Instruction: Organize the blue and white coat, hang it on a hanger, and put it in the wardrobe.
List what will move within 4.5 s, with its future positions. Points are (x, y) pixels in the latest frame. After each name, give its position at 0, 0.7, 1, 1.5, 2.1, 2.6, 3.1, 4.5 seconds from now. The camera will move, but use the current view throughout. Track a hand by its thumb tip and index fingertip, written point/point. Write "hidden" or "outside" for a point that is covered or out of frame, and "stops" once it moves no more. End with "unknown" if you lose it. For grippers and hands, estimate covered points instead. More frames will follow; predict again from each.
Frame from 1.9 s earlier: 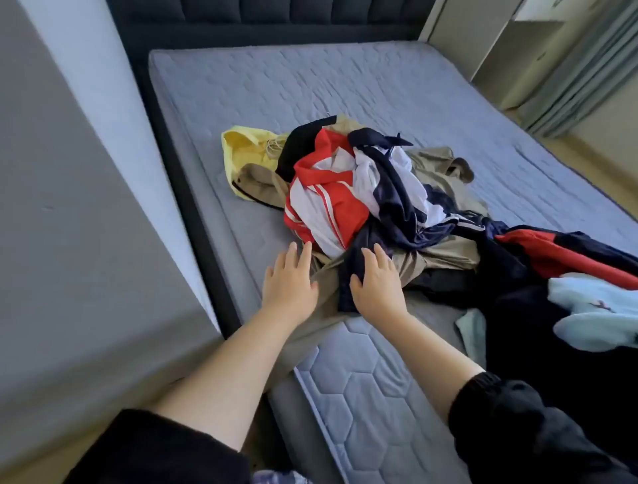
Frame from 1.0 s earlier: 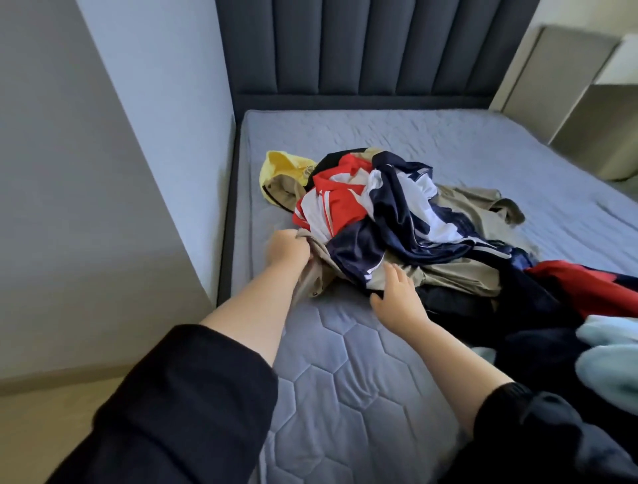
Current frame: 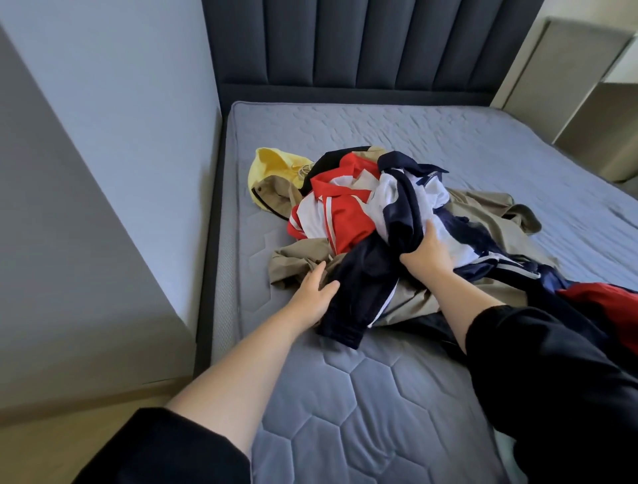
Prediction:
navy and white zip jacket: (409, 234) (410, 347) (415, 356) (399, 357) (372, 366) (371, 376) (387, 359) (363, 384)
left hand: (337, 279)/(323, 260) (347, 294)/(338, 291) (350, 305)/(334, 297) (308, 329)/(319, 323) (298, 339)/(296, 310) (283, 355)/(273, 324) (318, 268)/(312, 220) (270, 259)/(270, 257)
right hand: (402, 258)/(424, 227) (419, 301)/(448, 259) (404, 357)/(383, 335) (429, 332)/(412, 323) (367, 323)/(372, 316) (364, 338)/(368, 335) (370, 251)/(369, 259) (407, 237)/(425, 251)

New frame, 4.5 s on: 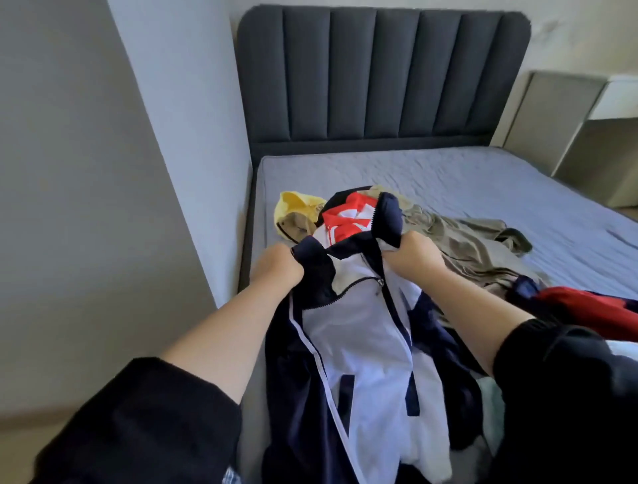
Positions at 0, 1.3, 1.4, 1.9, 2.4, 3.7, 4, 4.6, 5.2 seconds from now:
navy and white zip jacket: (359, 359) (349, 298) (350, 299) (345, 301) (350, 296) (354, 302) (364, 312) (358, 321) (362, 341)
left hand: (289, 265)/(289, 265) (328, 387)/(334, 344) (316, 372)/(316, 340) (323, 400)/(315, 348) (284, 363)/(299, 340) (296, 372)/(308, 361) (308, 403)/(330, 386) (311, 431)/(307, 437) (358, 392)/(350, 350)
right hand: (385, 247)/(399, 257) (426, 345)/(427, 345) (458, 319)/(462, 306) (367, 392)/(365, 366) (422, 356)/(414, 350) (428, 391)/(420, 382) (459, 423)/(456, 408) (423, 449)/(421, 448) (476, 371)/(494, 339)

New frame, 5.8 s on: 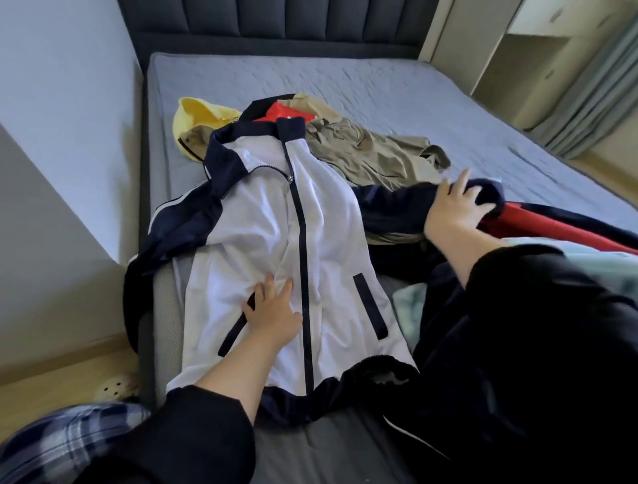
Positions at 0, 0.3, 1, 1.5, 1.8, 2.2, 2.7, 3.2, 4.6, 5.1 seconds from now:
navy and white zip jacket: (294, 259) (292, 264) (295, 263) (286, 266) (288, 266) (297, 271) (299, 267) (307, 272) (299, 288) (299, 288)
red and white jacket: (284, 112) (284, 112) (284, 112) (284, 112) (284, 112) (284, 112) (284, 112) (284, 112) (284, 112) (288, 167)
left hand: (293, 312)/(288, 276) (272, 307)/(270, 291) (232, 296)/(231, 302) (199, 278)/(190, 284) (205, 275)/(191, 237) (208, 257)/(206, 248) (216, 234)/(208, 220) (236, 227)/(228, 212) (198, 206)/(180, 185) (260, 172)/(244, 143)
right hand: (443, 211)/(453, 178) (345, 268)/(356, 253) (310, 277)/(310, 253) (293, 279)/(297, 243) (293, 257)/(293, 249) (294, 226)/(298, 227) (240, 150)/(251, 144) (286, 148)/(297, 158) (261, 179)/(264, 174) (279, 128)/(287, 121)

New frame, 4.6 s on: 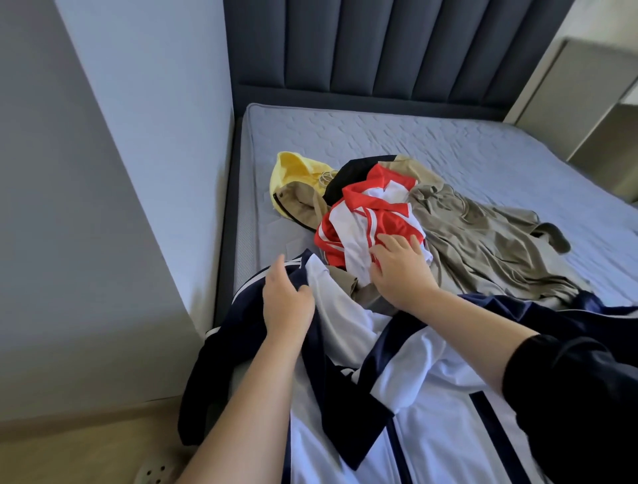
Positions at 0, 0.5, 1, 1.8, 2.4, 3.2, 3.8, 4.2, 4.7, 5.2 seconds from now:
red and white jacket: (369, 222) (377, 225) (366, 238) (380, 253) (394, 257) (423, 296) (412, 298) (418, 280) (446, 282) (446, 282)
tan and black jacket: (344, 180) (344, 180) (335, 185) (369, 187) (412, 187) (435, 203) stops
bunch of wire hangers: (325, 181) (325, 181) (325, 181) (325, 181) (325, 181) (359, 190) (368, 197) (366, 179) (392, 106) (466, 103)
white wire hanger: hidden hidden hidden hidden hidden hidden hidden hidden (404, 147) (463, 160)
left hand: (299, 284)/(280, 254) (363, 245)/(351, 211) (350, 258)/(341, 234) (338, 246)/(323, 225) (329, 243)/(323, 233) (351, 232)/(334, 244) (348, 239)/(338, 243) (317, 220)/(326, 220) (312, 173)/(324, 176) (347, 192)/(365, 179)
right hand: (373, 258)/(373, 251) (393, 199)/(399, 190) (328, 191)/(339, 169) (358, 218)/(360, 216) (380, 205)/(375, 180) (400, 264)/(401, 266) (397, 277)/(405, 274) (402, 248)/(402, 249) (409, 177)/(412, 189) (413, 134)/(410, 168)

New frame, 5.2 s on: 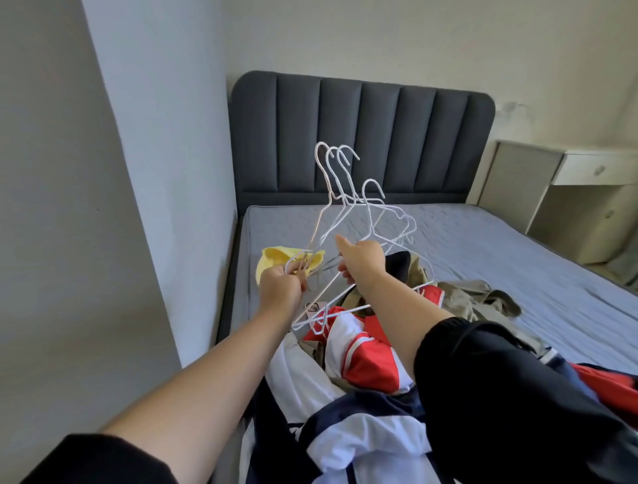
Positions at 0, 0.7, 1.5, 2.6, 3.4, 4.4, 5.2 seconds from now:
navy and white zip jacket: (349, 429) (349, 429) (349, 429) (347, 474) (363, 454) outside outside
bunch of wire hangers: (339, 234) (294, 278) (286, 301) (285, 309) stops
white wire hanger: (371, 254) (370, 269) (395, 281) (371, 354) (425, 323) (424, 386) (437, 420)
left hand: (297, 280)/(307, 271) (275, 315)/(280, 313) (308, 354)/(312, 344) (272, 400)/(291, 383) (311, 389)/(308, 395) (330, 457)/(338, 437) (366, 424)/(353, 445)
right hand: (340, 240)/(341, 261) (380, 262)/(378, 263) (407, 269)/(401, 273) (351, 406)/(359, 411) (427, 343)/(428, 353) (419, 378)/(434, 401) (433, 453)/outside

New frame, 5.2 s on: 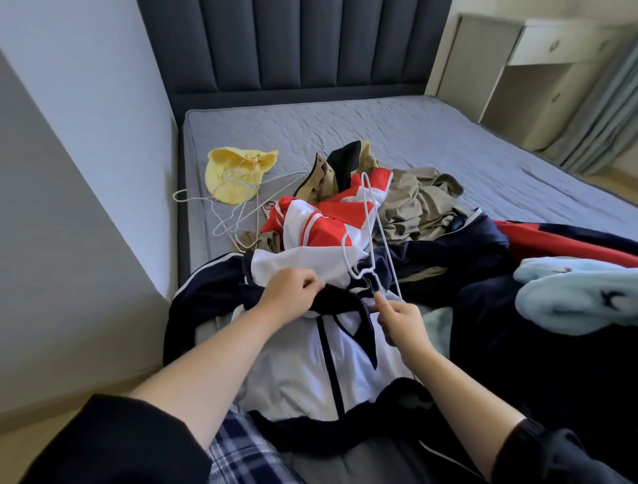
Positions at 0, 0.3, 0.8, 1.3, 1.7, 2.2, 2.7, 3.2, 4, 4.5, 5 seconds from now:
navy and white zip jacket: (324, 339) (322, 338) (328, 336) (328, 332) (325, 334) (325, 335) (324, 316) (326, 313) (321, 324) (323, 317) (331, 302)
white wire hanger: (379, 269) (378, 268) (395, 265) (392, 272) (390, 251) (389, 238) (417, 189) (432, 181) (424, 222) (380, 225) (357, 155)
left hand: (320, 281)/(309, 297) (320, 263)/(310, 281) (319, 256)/(303, 269) (310, 235)/(316, 253) (306, 311)/(285, 298) (248, 287)/(249, 283) (259, 160)/(261, 163) (259, 161)/(263, 164) (226, 181)/(221, 186) (313, 160)/(309, 183) (310, 109)/(293, 126)
right hand: (375, 293)/(374, 323) (362, 300)/(371, 299) (390, 279)/(391, 291) (387, 283)/(393, 288) (387, 247)/(388, 254) (390, 234)/(394, 257) (458, 153)/(439, 149) (493, 155)/(492, 191) (477, 185)/(467, 195) (393, 170)/(395, 195) (405, 157)/(397, 150)

